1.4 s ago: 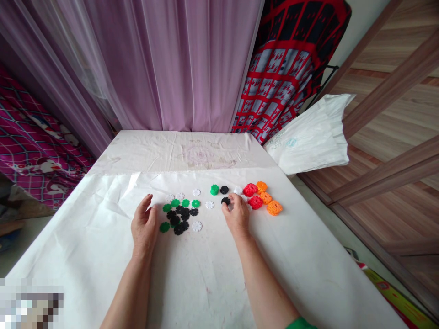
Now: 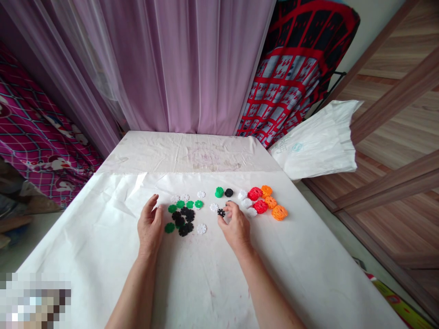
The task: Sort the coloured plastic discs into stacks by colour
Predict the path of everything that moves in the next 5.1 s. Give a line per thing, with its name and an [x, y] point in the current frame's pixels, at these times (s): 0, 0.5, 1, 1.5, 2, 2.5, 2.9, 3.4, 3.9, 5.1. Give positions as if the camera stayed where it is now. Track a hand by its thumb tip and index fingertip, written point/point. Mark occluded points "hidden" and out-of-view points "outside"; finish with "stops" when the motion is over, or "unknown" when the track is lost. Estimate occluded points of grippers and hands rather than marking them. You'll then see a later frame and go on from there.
black plastic disc: [222, 213] [230, 203] stops
green plastic disc: [199, 204] [199, 204] [199, 204] [198, 204] [203, 205] [221, 202] [219, 189] stops
white plastic disc: [202, 228] [202, 228] [202, 228] [202, 228] [202, 228] [202, 228] [202, 228] [202, 228] [202, 228] [214, 208]
right hand: [222, 216]/[225, 205] [231, 205]/[234, 196] [214, 210]/[208, 209] [200, 207]/[198, 201] [200, 206]/[201, 210] [223, 200]/[218, 199] [221, 186]/[217, 187] [222, 192]/[220, 187] [218, 191]/[218, 188] [214, 211]/[214, 201]

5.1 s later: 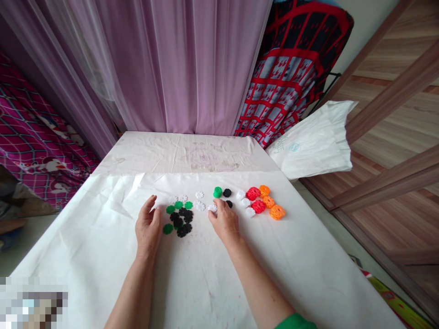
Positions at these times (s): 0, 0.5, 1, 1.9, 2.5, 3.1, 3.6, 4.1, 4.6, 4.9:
white plastic disc: [200, 207] [200, 207] [201, 206] [203, 210] [215, 210] hidden hidden hidden hidden [215, 211]
white plastic disc: hidden hidden hidden hidden hidden [198, 204] [198, 205] [202, 204] [203, 208] [224, 208]
right hand: [212, 211]/[212, 201] [216, 214]/[214, 207] [199, 208]/[201, 204] [204, 212]/[204, 205] [217, 212]/[217, 204] [209, 208]/[206, 206] [197, 208]/[197, 198] [209, 207]/[209, 201] [202, 211]/[203, 199] [223, 212]/[224, 200]

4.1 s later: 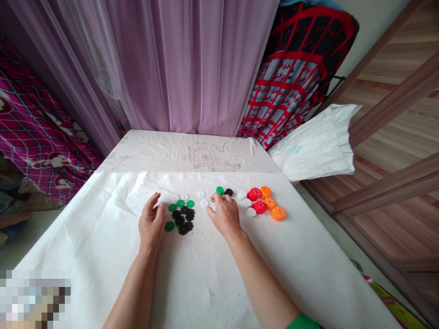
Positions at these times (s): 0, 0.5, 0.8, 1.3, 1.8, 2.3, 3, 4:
white plastic disc: [204, 203] [204, 207] [225, 208] [217, 209] stops
black plastic disc: hidden hidden [183, 230] [183, 230] [183, 230] [188, 226] [229, 192] [228, 193]
left hand: [162, 203]/[160, 195] [161, 204]/[159, 195] [162, 203]/[159, 195] [162, 203]/[159, 194] [155, 203]/[152, 194] [144, 203]/[142, 195] [149, 208]/[145, 201] [150, 207]/[145, 201]
right hand: [210, 206]/[211, 201] [204, 209]/[204, 198] [224, 211]/[225, 199] [219, 211]/[217, 200] [195, 227]/[194, 223] [187, 229]/[188, 225] [232, 193]/[233, 191] [195, 227]/[194, 222]

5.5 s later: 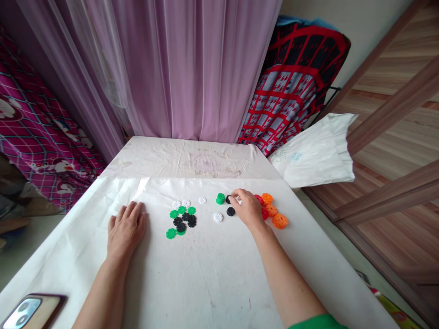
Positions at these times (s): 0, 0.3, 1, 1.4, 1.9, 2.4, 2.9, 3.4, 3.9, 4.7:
black plastic disc: [191, 219] [192, 220] [212, 211] [231, 197] stops
black plastic disc: [191, 224] [191, 224] [191, 224] [191, 224] [191, 224] [191, 224] [201, 222] [232, 211] stops
right hand: [230, 198]/[229, 198] [194, 225]/[194, 220] [213, 213]/[213, 207] [233, 198]/[231, 193] [229, 200]/[228, 195] [216, 208]/[212, 207] [205, 224]/[204, 219] [234, 213]/[236, 207] [230, 212]/[227, 211] [192, 224]/[189, 214]

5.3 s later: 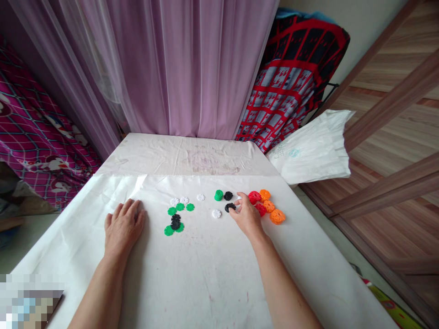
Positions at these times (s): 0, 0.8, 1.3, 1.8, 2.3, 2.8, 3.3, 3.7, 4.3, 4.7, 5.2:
black plastic disc: [176, 224] [176, 224] [195, 224] [197, 222] [230, 208] [230, 207] [229, 207] hidden hidden hidden hidden
black plastic disc: [176, 218] [176, 218] [189, 222] [189, 222] [189, 222] [189, 222] [190, 223] [230, 207] stops
green plastic disc: [180, 227] [180, 227] [194, 237] [199, 238] [199, 238] [199, 238] [199, 238] [199, 238] [199, 238] [199, 234] [220, 193]
right hand: [232, 208]/[236, 194] [183, 221]/[177, 218] [195, 227]/[189, 221] [199, 227]/[195, 215] [233, 209]/[232, 206] [225, 212]/[222, 212] [192, 225]/[189, 221] [232, 209]/[233, 205] [215, 226]/[214, 224] [202, 238]/[198, 235] [222, 196]/[222, 190]

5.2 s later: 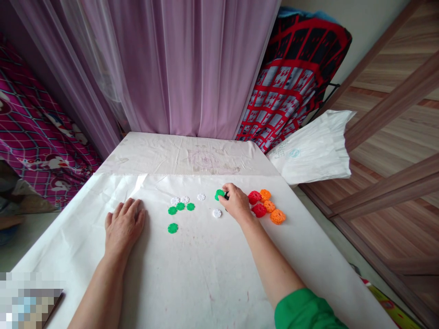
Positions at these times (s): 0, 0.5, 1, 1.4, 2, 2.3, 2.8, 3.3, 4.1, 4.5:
green plastic disc: [191, 207] [191, 207] [187, 208] [187, 209] [221, 192] [220, 193] [220, 193] [220, 193] hidden hidden
green plastic disc: [180, 207] [180, 207] [180, 207] [180, 207] [180, 207] [180, 207] [180, 207] [182, 209] [220, 193] [220, 193]
right hand: [222, 196]/[222, 190] [220, 196]/[217, 193] [193, 211]/[189, 207] [187, 212]/[186, 205] [222, 194]/[223, 186] [222, 194]/[223, 187] [186, 209]/[177, 205] [185, 213]/[179, 208] [219, 196]/[221, 184] [221, 194]/[223, 183]

